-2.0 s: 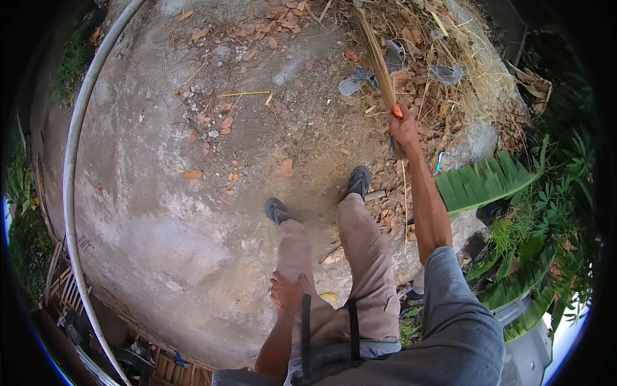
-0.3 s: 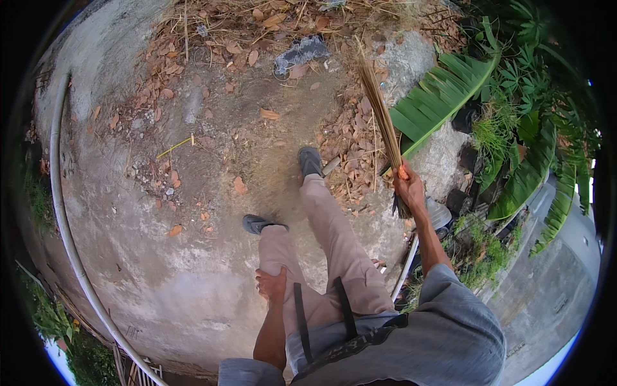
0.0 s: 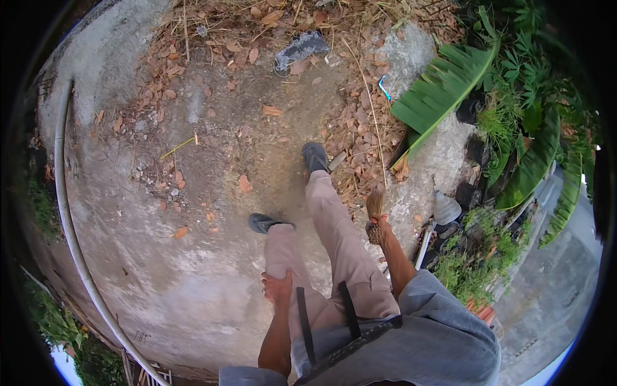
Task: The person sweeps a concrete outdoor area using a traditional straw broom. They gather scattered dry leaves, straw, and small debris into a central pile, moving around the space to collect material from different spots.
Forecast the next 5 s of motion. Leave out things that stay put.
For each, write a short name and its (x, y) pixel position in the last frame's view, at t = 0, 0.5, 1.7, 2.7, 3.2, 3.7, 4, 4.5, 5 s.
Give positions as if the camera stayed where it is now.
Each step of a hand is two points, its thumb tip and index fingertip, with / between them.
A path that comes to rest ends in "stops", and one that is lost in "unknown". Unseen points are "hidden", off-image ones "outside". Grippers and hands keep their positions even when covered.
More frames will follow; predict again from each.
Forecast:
straw broom with orange binding: (375, 207) (366, 132) (319, 116) (276, 167) (300, 233) (335, 209) (395, 189) (345, 201) (375, 225)
left hand: (284, 273)/(260, 279) (286, 276)/(262, 282) (295, 284)/(274, 290) (285, 288)/(267, 292) (290, 293)/(273, 296) (301, 292)/(281, 297) (305, 291)/(284, 294) (308, 287)/(288, 286) (295, 286)/(266, 278)
right hand: (357, 206)/(359, 209) (364, 158)/(364, 163) (339, 153)/(340, 138) (300, 198)/(302, 179) (333, 244)/(327, 228) (351, 233)/(352, 218) (391, 222)/(395, 212) (339, 210)/(339, 212) (366, 246)/(366, 247)

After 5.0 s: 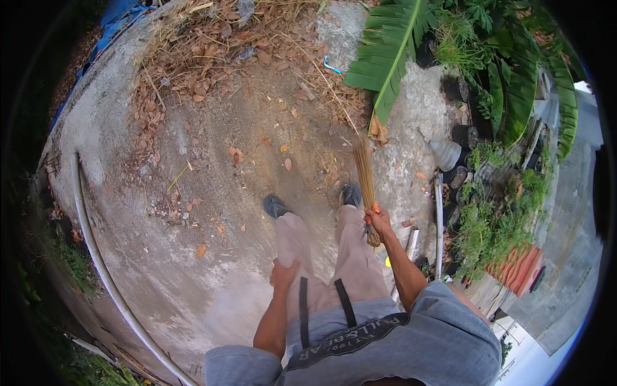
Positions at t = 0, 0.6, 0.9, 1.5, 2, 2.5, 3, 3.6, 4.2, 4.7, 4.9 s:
straw broom with orange binding: (366, 185) (321, 96) (313, 74) (264, 51) (307, 95) (177, 205) (162, 131) (158, 98) (140, 181) (122, 166) (141, 113)
left hand: (299, 262)/(274, 260) (268, 268)/(266, 275) (282, 252)/(275, 262) (272, 239)/(266, 250) (254, 229)/(230, 240) (225, 236)/(207, 245) (220, 232)/(215, 246) (214, 232)/(210, 246) stops
right hand: (363, 209)/(363, 210) (311, 113)/(314, 119) (322, 95)/(323, 98) (277, 70)/(281, 73) (314, 130)/(315, 127) (193, 201)/(192, 195) (176, 149)/(183, 148) (172, 115)/(178, 114) (155, 196)/(155, 190) (134, 167)/(138, 166) (156, 122)/(161, 122)

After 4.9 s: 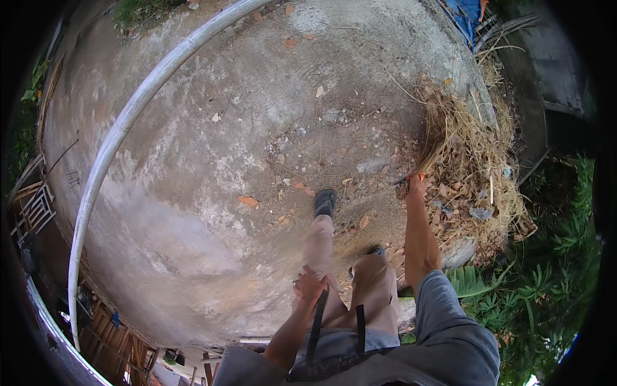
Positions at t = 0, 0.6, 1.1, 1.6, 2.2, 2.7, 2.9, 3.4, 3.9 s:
straw broom with orange binding: (429, 150) (405, 142) (236, 118) (350, 80) (424, 123) (415, 74) (452, 151) (375, 222) (413, 233)
left hand: (330, 276)/(308, 264) (318, 261)/(293, 250) (288, 223)/(257, 213) (254, 202)/(234, 193) (254, 192)/(232, 181) (264, 176)/(238, 162) (262, 171)/(234, 154) (284, 83)/(280, 96) (336, 61)/(331, 67)
right hand: (419, 176)/(417, 181) (393, 165)/(394, 169) (262, 142)/(269, 132) (331, 104)/(330, 108) (397, 121)/(393, 124) (413, 97)/(409, 102) (441, 164)/(436, 173) (359, 239)/(353, 248) (390, 237)/(381, 239)

